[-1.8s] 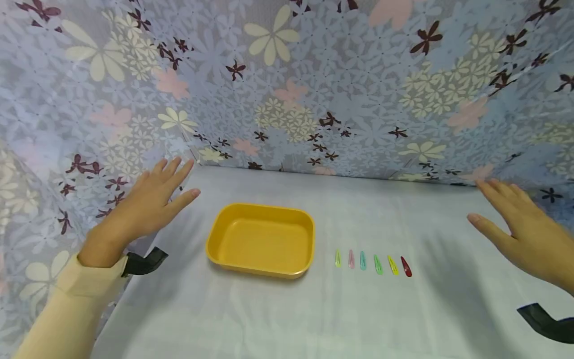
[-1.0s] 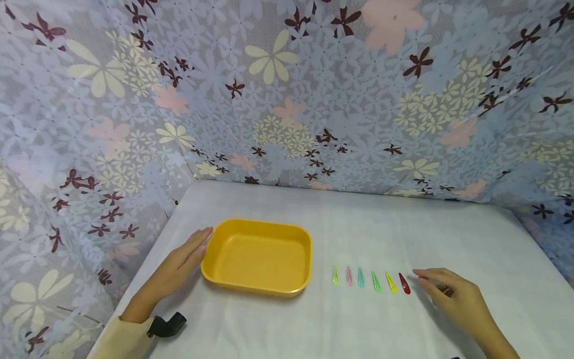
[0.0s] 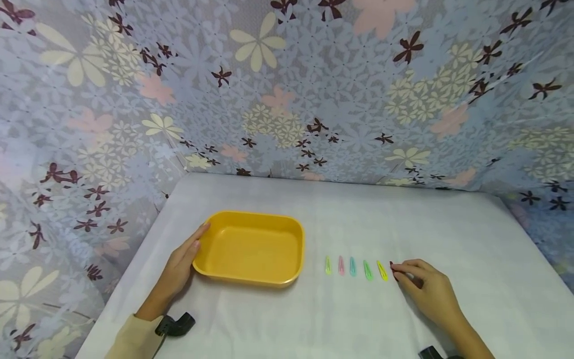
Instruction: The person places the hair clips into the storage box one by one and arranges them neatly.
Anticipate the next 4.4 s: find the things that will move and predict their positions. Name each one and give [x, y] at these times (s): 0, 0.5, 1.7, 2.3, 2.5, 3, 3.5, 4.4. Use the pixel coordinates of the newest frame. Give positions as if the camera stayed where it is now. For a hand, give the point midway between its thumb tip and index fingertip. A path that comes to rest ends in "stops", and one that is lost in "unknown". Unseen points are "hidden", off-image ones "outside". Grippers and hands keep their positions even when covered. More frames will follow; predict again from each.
dark red hair clip: [394, 269] [393, 270] [392, 272] [366, 236] [338, 224] [257, 237] [224, 239] hidden
right hand: [399, 269] [398, 269] [395, 267] [371, 230] [343, 220] [263, 233] [231, 234] [224, 247]

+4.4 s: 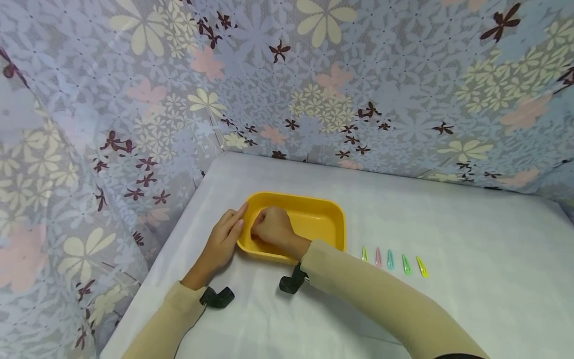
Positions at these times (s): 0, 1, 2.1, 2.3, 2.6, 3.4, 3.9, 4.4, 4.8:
yellow hair clip: [422, 267] [422, 267] [422, 267] [421, 265] [420, 265] [421, 266] [421, 267] [426, 261] [426, 252]
right hand: [262, 230] [343, 219] [427, 262] [425, 261] [425, 261] [422, 264] [423, 266] [430, 256] [431, 248]

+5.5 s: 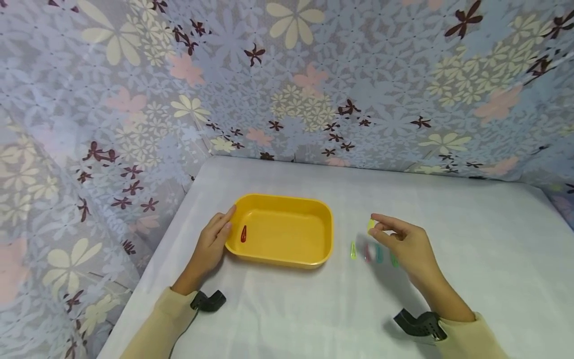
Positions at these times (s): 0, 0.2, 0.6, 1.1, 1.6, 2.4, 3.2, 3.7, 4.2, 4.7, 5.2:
yellow hair clip: [371, 224] [355, 218] [316, 216] [272, 227] [253, 231] stops
right hand: [375, 222] [359, 217] [321, 215] [278, 226] [259, 230] [258, 233] [319, 206] [403, 244] [400, 253] stops

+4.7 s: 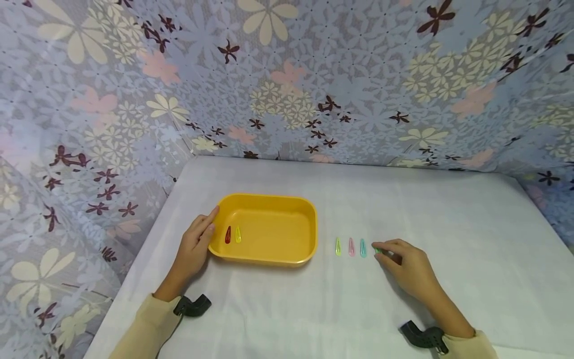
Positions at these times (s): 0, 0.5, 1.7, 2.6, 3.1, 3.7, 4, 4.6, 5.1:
green hair clip: [377, 250] [379, 251] [381, 252] [357, 238] [304, 219] [249, 227] [248, 232] stops
right hand: [380, 249] [381, 250] [386, 249] [361, 235] [308, 218] [255, 228] [254, 232] [253, 231] [304, 195]

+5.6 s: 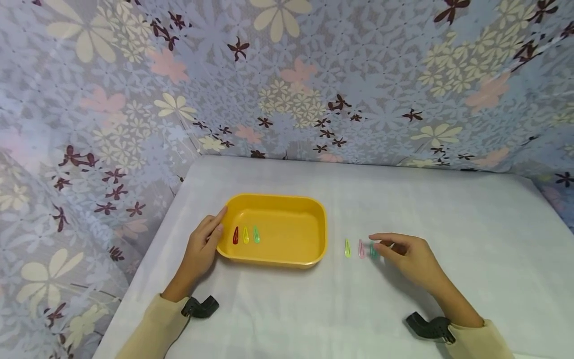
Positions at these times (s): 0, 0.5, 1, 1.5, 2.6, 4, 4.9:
light blue hair clip: [373, 250] [372, 248] [374, 246] [374, 248] [378, 243] [372, 224] [307, 215]
right hand: [377, 241] [379, 245] [377, 248] [378, 248] [380, 243] [375, 222] [312, 214]

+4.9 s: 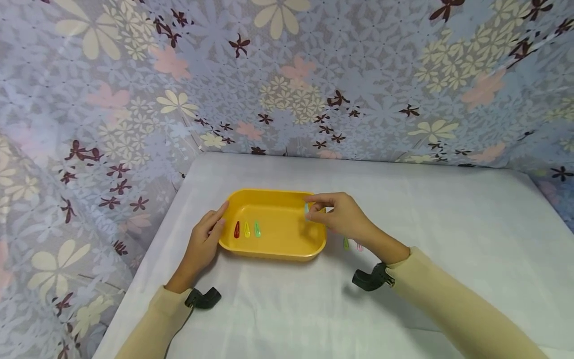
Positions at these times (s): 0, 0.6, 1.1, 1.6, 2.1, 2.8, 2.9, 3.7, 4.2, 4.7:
light blue hair clip: [307, 209] [272, 219] [268, 227] stops
right hand: [312, 209] [278, 219] [273, 226] [277, 215] [335, 193] [368, 229] [369, 232] [366, 241] stops

